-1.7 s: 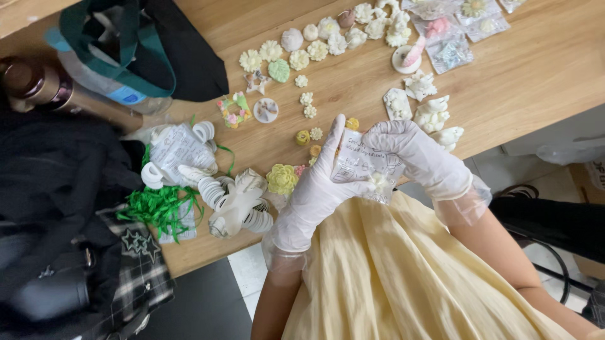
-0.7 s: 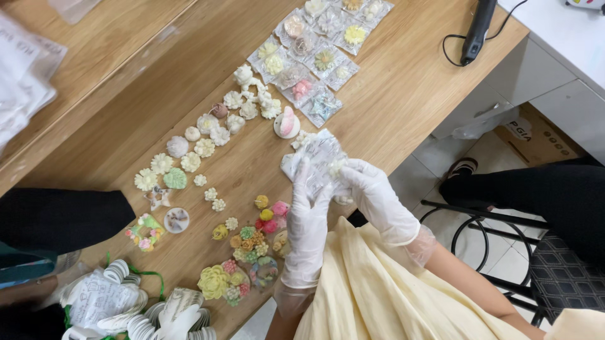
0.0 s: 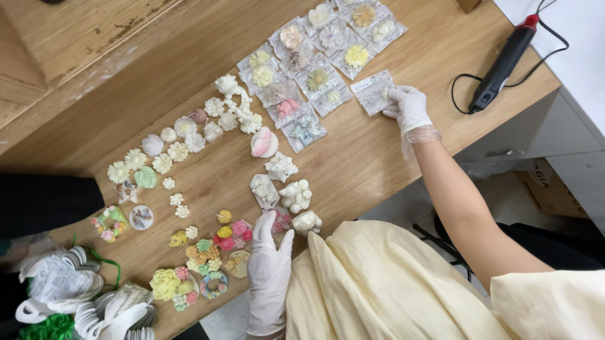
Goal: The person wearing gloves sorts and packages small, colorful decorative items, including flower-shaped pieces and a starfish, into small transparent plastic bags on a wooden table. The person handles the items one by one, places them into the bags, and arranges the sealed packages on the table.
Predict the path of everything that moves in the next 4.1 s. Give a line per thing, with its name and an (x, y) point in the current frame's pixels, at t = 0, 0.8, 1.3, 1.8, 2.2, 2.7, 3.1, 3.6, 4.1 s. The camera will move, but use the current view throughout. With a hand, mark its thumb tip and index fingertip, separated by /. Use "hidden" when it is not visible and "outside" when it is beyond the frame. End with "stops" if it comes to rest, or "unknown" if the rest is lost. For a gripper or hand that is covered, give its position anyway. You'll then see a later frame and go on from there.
clear printed bag containing a small white flower: (374, 93) (360, 84) (291, 125) stops
clear plastic bag with printed card: (59, 279) (59, 279) (59, 279) (25, 288) (36, 269) outside (89, 273) (50, 339) outside
spare clear plastic bag with printed card: hidden hidden hidden hidden hidden hidden hidden (69, 297) (21, 289)
left hand: (292, 232)/(272, 212) (292, 236)/(274, 220) (197, 289)/(178, 282) (29, 294)/(8, 294) (33, 277)/(16, 270) outside (45, 312)/(60, 307) outside outside
right hand: (389, 90)/(390, 88) (368, 72)/(369, 78) (335, 160)/(334, 158) (184, 252)/(179, 244) (179, 273)/(174, 265) (102, 310)/(95, 290) outside/(11, 315) (69, 309)/(70, 298) (20, 287)/(16, 283)

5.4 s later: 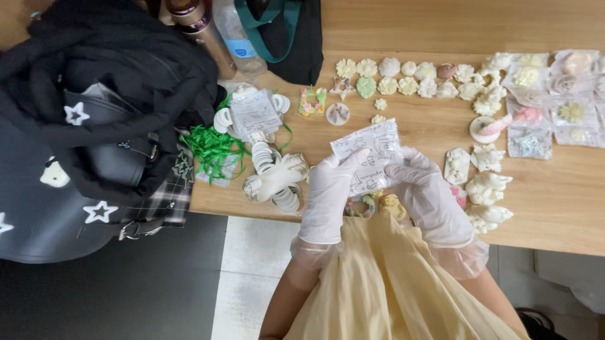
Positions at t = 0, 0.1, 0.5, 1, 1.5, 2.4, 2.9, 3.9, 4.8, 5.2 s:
clear plastic bag with printed card: (369, 156) (371, 154) (377, 145) (371, 137) (371, 147) (380, 189) (447, 183) (560, 210) (439, 194) (363, 175)
left hand: (364, 156)/(365, 151) (367, 155)/(368, 149) (364, 149)/(362, 138) (360, 141)/(373, 139) (366, 155)/(379, 147) (382, 177)/(384, 170) (450, 194)/(448, 188) (584, 259)/(570, 181) (431, 209)/(429, 206) (362, 185)/(353, 179)
right hand: (394, 168)/(390, 152) (396, 167)/(391, 149) (388, 166)/(386, 150) (446, 143)/(446, 123) (398, 159)/(390, 155) (437, 181)/(436, 174) (450, 189)/(439, 188) (551, 211)/(530, 194) (439, 203)/(429, 190) (397, 132)/(404, 128)

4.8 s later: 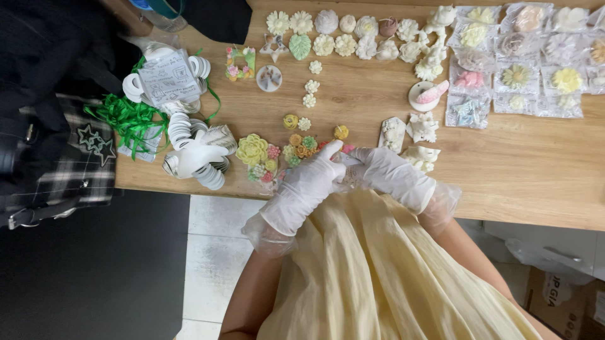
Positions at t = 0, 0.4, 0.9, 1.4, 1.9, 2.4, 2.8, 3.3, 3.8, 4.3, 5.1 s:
clear plastic bag with printed card: (348, 165) (267, 149) (259, 146) (281, 144) (302, 148) (306, 150) (311, 151) (323, 116) (344, 118) (342, 147) (329, 164)
small white flower piece: (309, 100) (309, 100) (312, 95) (321, 105) (319, 122) (313, 144) (322, 143) (334, 142) (345, 142) (335, 165) (324, 179)
left hand: (340, 181)/(337, 178) (267, 160)/(257, 155) (259, 158)/(248, 155) (284, 154)/(271, 144) (302, 157)/(294, 140) (305, 155)/(298, 142) (307, 153)/(302, 144) (330, 122)/(319, 93) (332, 126)/(293, 90) (333, 140)/(339, 134) (339, 154)/(327, 156)
right hand: (345, 175)/(339, 161) (314, 97)/(324, 91) (307, 102)/(318, 90) (319, 120)/(319, 93) (319, 138)/(314, 109) (321, 154)/(313, 133) (322, 154)/(314, 144) (324, 151)/(337, 112) (361, 131)/(361, 129) (398, 105)/(402, 83) (343, 148)/(345, 146)

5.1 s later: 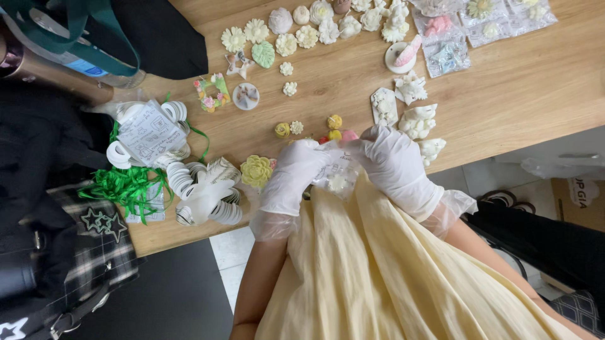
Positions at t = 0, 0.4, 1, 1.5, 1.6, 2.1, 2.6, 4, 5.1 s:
clear plastic bag with printed card: (337, 168) (358, 125) (360, 130) (358, 136) (359, 137) (353, 138) (348, 149) (341, 129) (367, 128)
small white flower piece: (337, 183) (349, 137) (350, 135) (355, 138) (355, 139) (349, 138) (352, 143) (334, 133) (353, 147)
left hand: (343, 155)/(331, 159) (343, 139)/(343, 134) (334, 138)/(332, 132) (346, 148)/(344, 142) (346, 149)/(345, 139) (338, 152)/(343, 139) (333, 164)/(345, 141) (339, 133)/(342, 118) (349, 134)/(350, 127)
right hand: (347, 150)/(348, 147) (394, 124)/(395, 116) (378, 170)/(375, 131) (361, 148)/(358, 128) (359, 150)/(358, 127) (360, 154)/(352, 130) (360, 154)/(350, 146) (385, 151)/(378, 120) (383, 140)/(397, 84)

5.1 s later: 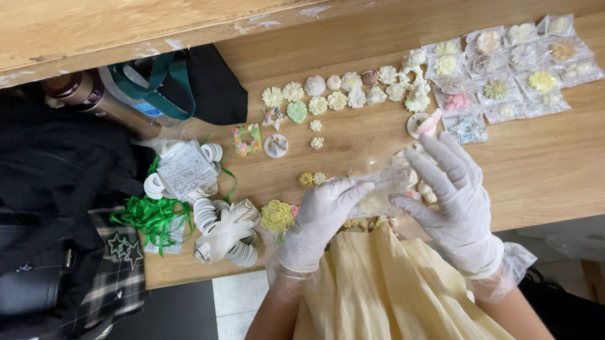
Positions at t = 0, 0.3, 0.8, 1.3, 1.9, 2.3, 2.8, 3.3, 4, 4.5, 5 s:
clear plastic bag with printed card: (383, 187) (392, 207) (412, 222) (433, 221) (456, 217) (464, 211) (501, 207) (521, 195) (510, 181) (512, 175) (520, 216)
small white flower piece: (370, 203) (379, 213) (396, 232) (421, 231) (439, 229) (449, 222) (487, 217) (510, 210) (512, 194) hidden hidden
left hand: (367, 191)/(368, 184) (379, 209)/(388, 202) (405, 218)/(398, 211) (433, 197)/(428, 194) (463, 203)/(455, 198) (471, 192)/(471, 186) (519, 191)/(513, 186) (555, 172)/(526, 143) (532, 168)/(517, 160) (536, 190)/(535, 178) (566, 208)/(570, 198)
right hand: (397, 200)/(410, 155) (390, 197)/(385, 179) (430, 206)/(401, 174) (460, 180)/(456, 152) (480, 199)/(452, 160) (509, 162)/(495, 131) (552, 195)/(535, 167) (567, 180)/(563, 146) (576, 171)/(571, 155) (590, 202)/outside (552, 217)/(554, 207)

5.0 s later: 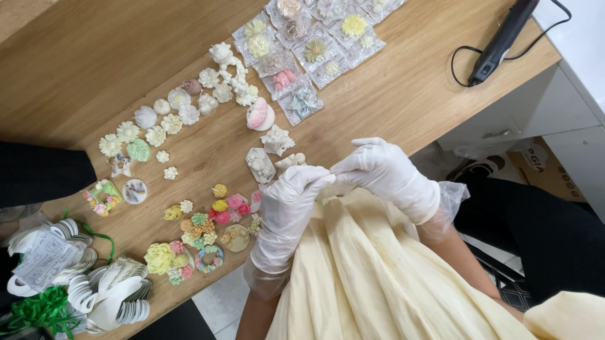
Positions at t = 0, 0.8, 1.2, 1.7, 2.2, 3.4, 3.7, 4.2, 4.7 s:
clear plastic bag with printed card: (333, 184) (342, 124) (412, 36) (389, 16) (394, 25) (384, 23) (384, 23) hidden hidden
spare clear plastic bag with printed card: (45, 261) (45, 261) (45, 261) (45, 261) (45, 261) (45, 261) (45, 261) (45, 261) outside
small white flower piece: hidden (354, 132) (418, 41) (390, 20) (396, 26) (381, 23) (381, 23) hidden hidden
left hand: (328, 179)/(325, 170) (302, 142)/(301, 136) (281, 154)/(284, 147) (274, 147)/(277, 139) (280, 147)/(284, 143) (298, 164)/(295, 158) (233, 200)/(214, 189) (50, 309)/(19, 314) outside
right hand: (340, 183)/(337, 173) (367, 130)/(353, 118) (428, 39)/(425, 36) (399, 17)/(400, 17) (394, 16)/(397, 21) (356, 127)/(353, 129) (308, 148)/(303, 147) (212, 191)/(209, 190) (171, 223)/(169, 220)

